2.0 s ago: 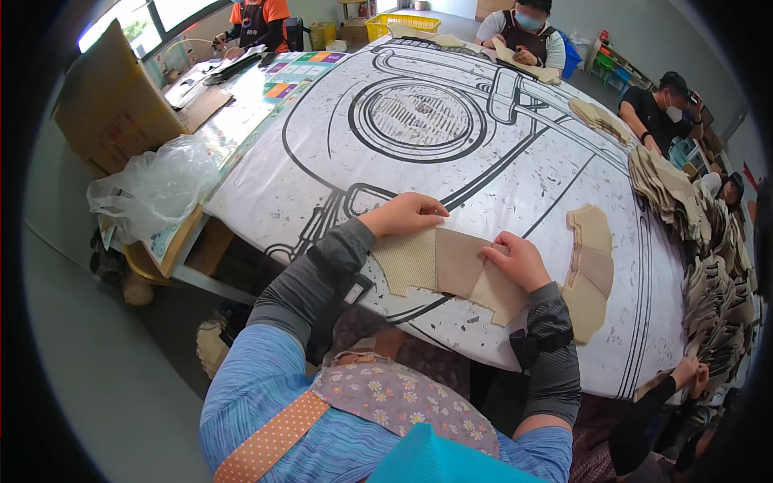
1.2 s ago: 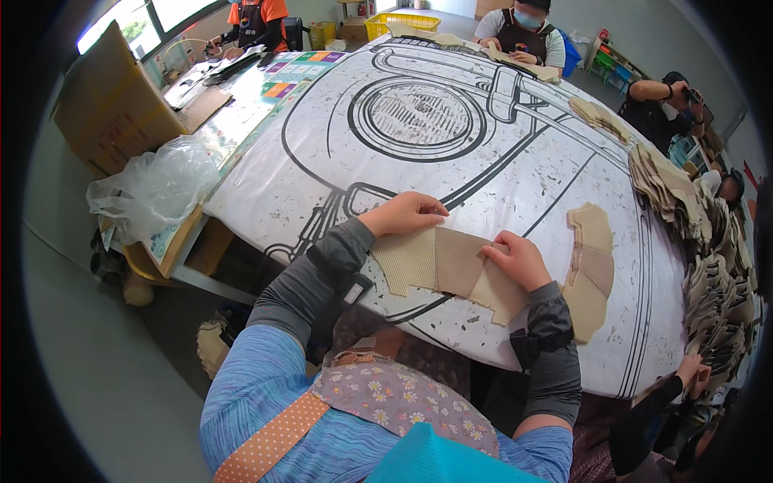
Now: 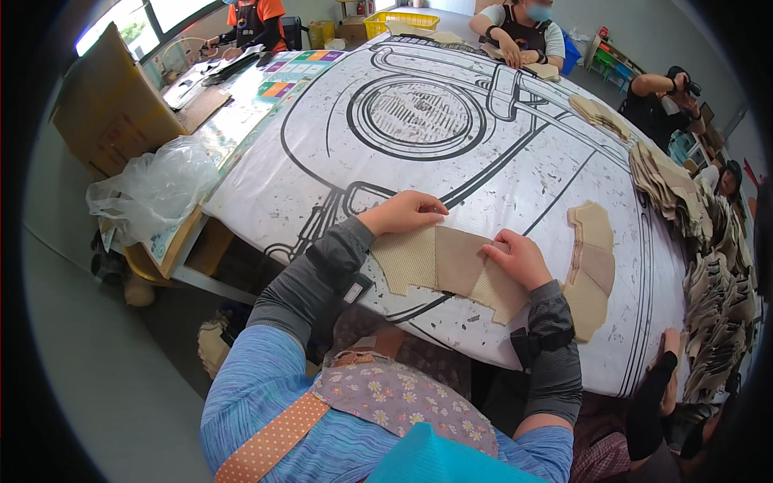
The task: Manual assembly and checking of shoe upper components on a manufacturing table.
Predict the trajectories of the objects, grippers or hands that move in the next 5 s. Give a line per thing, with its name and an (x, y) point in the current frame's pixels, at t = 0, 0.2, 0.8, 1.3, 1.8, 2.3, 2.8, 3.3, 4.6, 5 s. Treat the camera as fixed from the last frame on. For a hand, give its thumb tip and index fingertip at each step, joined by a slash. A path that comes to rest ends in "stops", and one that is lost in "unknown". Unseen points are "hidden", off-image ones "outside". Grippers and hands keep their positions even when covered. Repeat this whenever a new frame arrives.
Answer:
beige mesh shoe panel with taupe center: (459, 261) (459, 261) (458, 261) (443, 257) (458, 263) (456, 260) (450, 265) (451, 309) (471, 245) (453, 280)
off-white shoe upper with black padded collar: hidden hidden hidden hidden hidden (456, 136) (468, 132) (469, 216) (461, 252) (461, 252)
left hand: (438, 219)/(443, 214) (439, 220)/(442, 214) (437, 220)/(440, 214) (433, 220)/(434, 215) (441, 230)/(447, 224) (419, 161)/(415, 156) (455, 148)/(456, 147) (432, 233)/(445, 228) (424, 221)/(464, 207) (414, 264)/(440, 254)

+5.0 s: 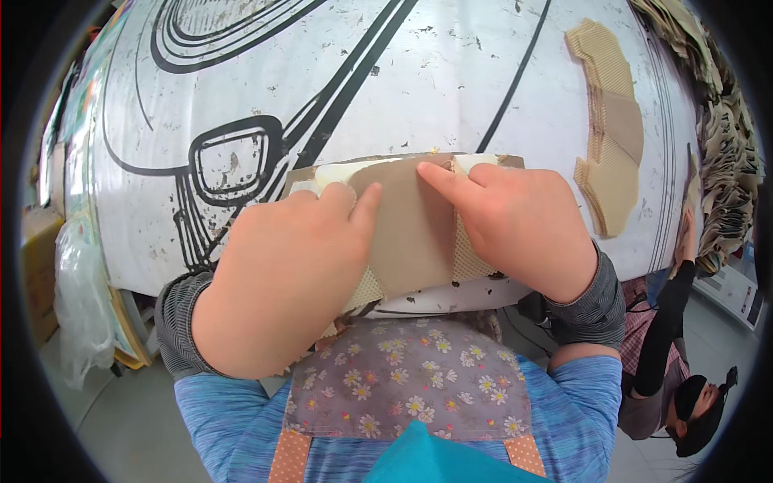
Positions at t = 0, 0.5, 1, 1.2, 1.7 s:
beige mesh shoe panel with taupe center: (411, 226) (419, 226) (416, 217) (415, 216) (410, 209)
right hand: (470, 209)/(441, 172) (478, 207)/(443, 174) (479, 197)/(444, 168) (475, 195)/(442, 167) (456, 186)/(427, 157)

